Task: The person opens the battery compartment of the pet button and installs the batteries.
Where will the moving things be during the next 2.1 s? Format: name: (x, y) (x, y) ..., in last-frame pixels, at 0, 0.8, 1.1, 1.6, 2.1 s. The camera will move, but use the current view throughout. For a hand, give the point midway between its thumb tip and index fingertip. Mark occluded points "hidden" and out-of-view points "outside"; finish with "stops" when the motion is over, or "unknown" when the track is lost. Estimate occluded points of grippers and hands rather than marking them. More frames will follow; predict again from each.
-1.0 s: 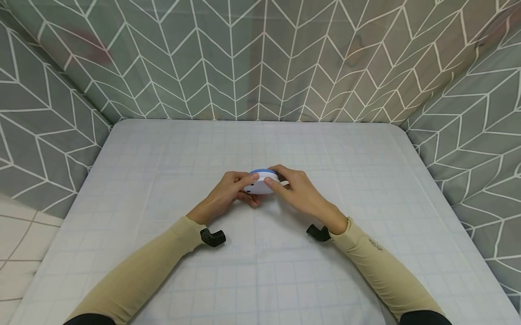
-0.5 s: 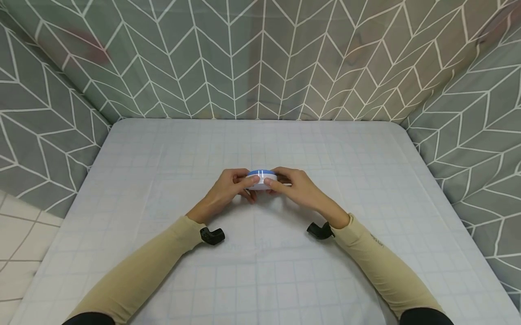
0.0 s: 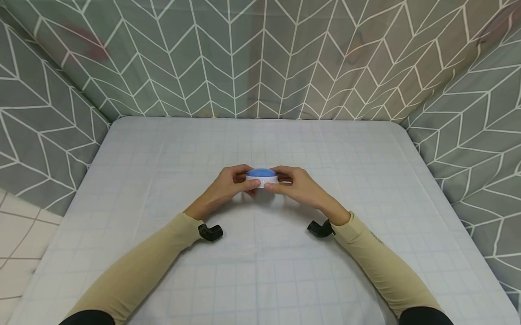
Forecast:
right hand: (265, 179) (262, 185) (262, 187) (262, 189) (273, 170)

